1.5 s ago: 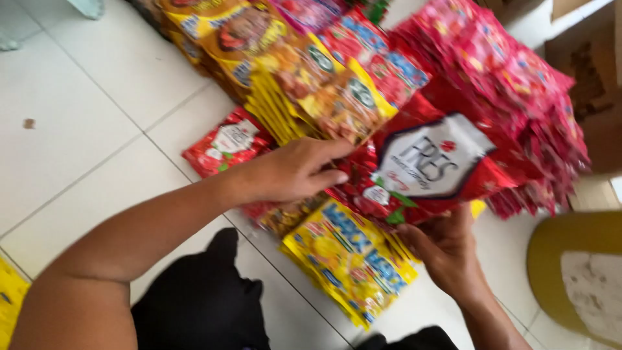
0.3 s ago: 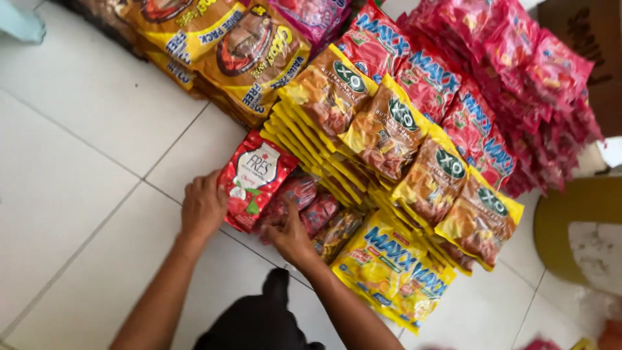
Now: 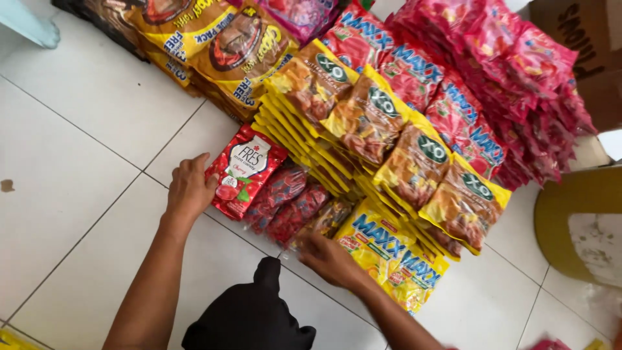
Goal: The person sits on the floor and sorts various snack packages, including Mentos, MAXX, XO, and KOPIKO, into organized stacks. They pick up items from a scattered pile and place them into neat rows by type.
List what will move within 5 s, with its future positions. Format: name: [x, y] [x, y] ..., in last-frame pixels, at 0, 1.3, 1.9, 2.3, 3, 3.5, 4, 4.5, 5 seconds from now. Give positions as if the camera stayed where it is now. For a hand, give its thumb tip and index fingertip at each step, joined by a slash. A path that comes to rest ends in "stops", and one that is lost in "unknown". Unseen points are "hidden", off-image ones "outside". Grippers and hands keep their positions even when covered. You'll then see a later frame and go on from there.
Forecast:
red Fres cherry candy bag: [244, 172] hidden hidden hidden hidden [251, 183] stops
yellow-brown XO caramel bag: hidden outside outside outside outside outside outside outside [537, 252]
left hand: [216, 177]/[205, 153] outside outside outside outside outside outside outside [535, 264]/[524, 214]
right hand: [302, 258]/[298, 236] outside outside outside outside outside outside outside [526, 295]/[534, 257]

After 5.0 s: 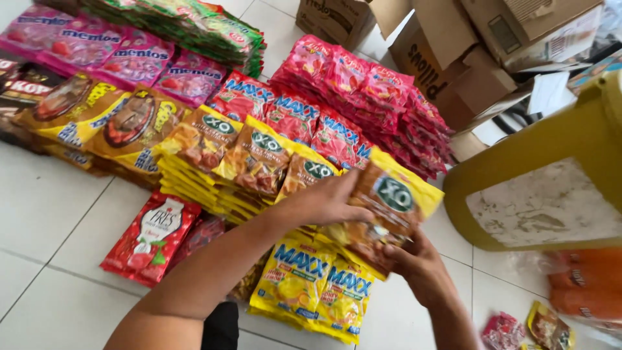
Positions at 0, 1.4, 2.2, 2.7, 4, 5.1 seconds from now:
yellow-brown XO caramel bag: [383, 211] [335, 180] hidden hidden [311, 200] [311, 200]
black Kopiko candy bag: outside outside outside outside [444, 324] [205, 260]
left hand: [372, 220]/[362, 186] [337, 217]/[348, 184] outside outside outside/[419, 318] [135, 347]/[136, 294]
right hand: [388, 248]/[392, 216] [392, 298]/[389, 273] outside outside outside/[461, 341] [227, 330]/[230, 276]

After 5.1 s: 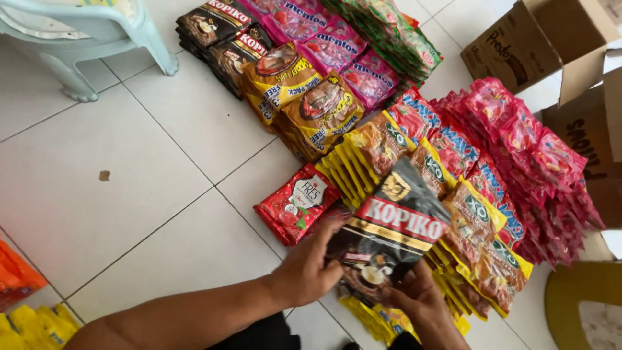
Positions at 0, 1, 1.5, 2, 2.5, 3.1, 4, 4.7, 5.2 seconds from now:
black Kopiko candy bag: [389, 231] [442, 200] [449, 186] [427, 156] [311, 53] [261, 39] [263, 23] hidden hidden
left hand: [341, 267]/[349, 231] [363, 208]/[366, 180] [392, 192]/[403, 166] [382, 147]/[395, 131] [274, 61]/[279, 43] [233, 52]/[234, 34] [270, 57]/[276, 42] [279, 193]/[293, 201] [280, 191]/[287, 196]
right hand: [384, 291]/[392, 253] [416, 244]/[424, 211] [415, 237]/[438, 211] [396, 214]/[426, 193] [297, 113]/[314, 101] [258, 81]/[272, 81] [301, 106]/[304, 105] [358, 240]/[363, 230] [408, 302]/[414, 288]

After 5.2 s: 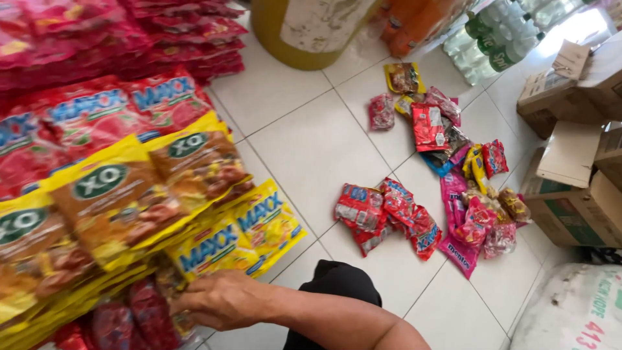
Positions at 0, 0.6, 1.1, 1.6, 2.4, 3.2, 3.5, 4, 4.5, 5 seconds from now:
red MAXX cherry candy bag: [423, 232] [423, 232] [423, 232] [423, 232] [423, 232] [400, 216] [356, 178] [307, 149] [317, 144] [340, 168]
red MAXX cherry candy bag: [360, 207] [360, 207] [360, 207] [360, 207] [360, 207] [360, 207] [311, 182] [237, 147] stops
red MAXX cherry candy bag: [398, 202] [398, 202] [398, 202] [398, 202] [398, 202] [378, 188] [342, 156] [292, 111] stops
red MAXX cherry candy bag: [371, 237] [371, 237] [371, 237] [371, 237] [371, 237] [371, 237] [334, 212] [270, 179] stops
left hand: outside [147, 320]/[149, 309] [308, 242]/[309, 230] [360, 267]/[360, 265] [311, 260]/[310, 259] [351, 225]/[326, 241] [311, 196]/[285, 201] [301, 187]/[283, 175] [334, 172]/[318, 155] [340, 154]/[320, 121]
right hand: [193, 318]/[178, 309] [274, 232]/[272, 226] [326, 176]/[326, 166] [384, 232]/[381, 219] [393, 197]/[395, 189] [391, 198]/[405, 200] [358, 170]/[365, 162] [340, 163]/[335, 161] [335, 153]/[335, 152] [367, 152]/[366, 151]

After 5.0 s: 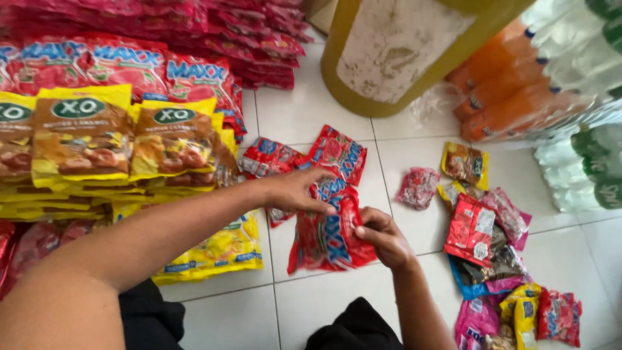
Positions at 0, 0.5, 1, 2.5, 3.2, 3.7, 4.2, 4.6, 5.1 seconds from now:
red MAXX cherry candy bag: [328, 228] [260, 164] [132, 83] [130, 71] [115, 69] [165, 73] [192, 100] [179, 88] [173, 72]
red MAXX cherry candy bag: [270, 158] [270, 158] [270, 158] [270, 158] [270, 158] [270, 158] [270, 158] [270, 158] [256, 157]
left hand: [329, 214]/[333, 177] [242, 130]/[244, 134] [17, 20]/[36, 40] [110, 82]/[99, 63] [87, 87]/[80, 77] [139, 94]/[120, 77] [156, 115]/[157, 111] [170, 104]/[161, 94] [279, 182]/[270, 162]
right hand: [360, 227]/[359, 226] [295, 167]/[298, 171] [143, 107]/[153, 85] [137, 84]/[140, 88] [136, 95]/[138, 79] [189, 103]/[191, 91] [212, 131]/[222, 128] [238, 127]/[248, 123] [262, 140]/[271, 141]

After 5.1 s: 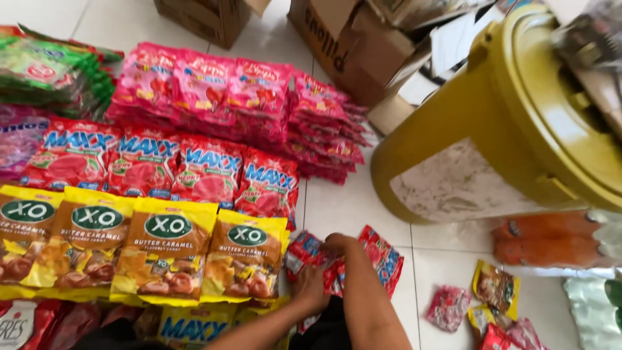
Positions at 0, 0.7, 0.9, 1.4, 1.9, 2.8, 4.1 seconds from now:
red MAXX cherry candy bag: [309, 257] [327, 251] [326, 240] [320, 250] [247, 250] [219, 234] [206, 220]
left hand: [331, 295]/[323, 267] [328, 267]/[313, 244] [328, 252]/[318, 239] [310, 241]/[312, 229] [211, 223]/[221, 216] [207, 239]/[212, 220] [186, 225]/[178, 207]
right hand: [316, 236]/[323, 236] [321, 232]/[322, 222] [327, 213]/[329, 209] [317, 219]/[313, 204] [267, 211]/[259, 201] [253, 192]/[248, 182] [225, 232]/[214, 210]

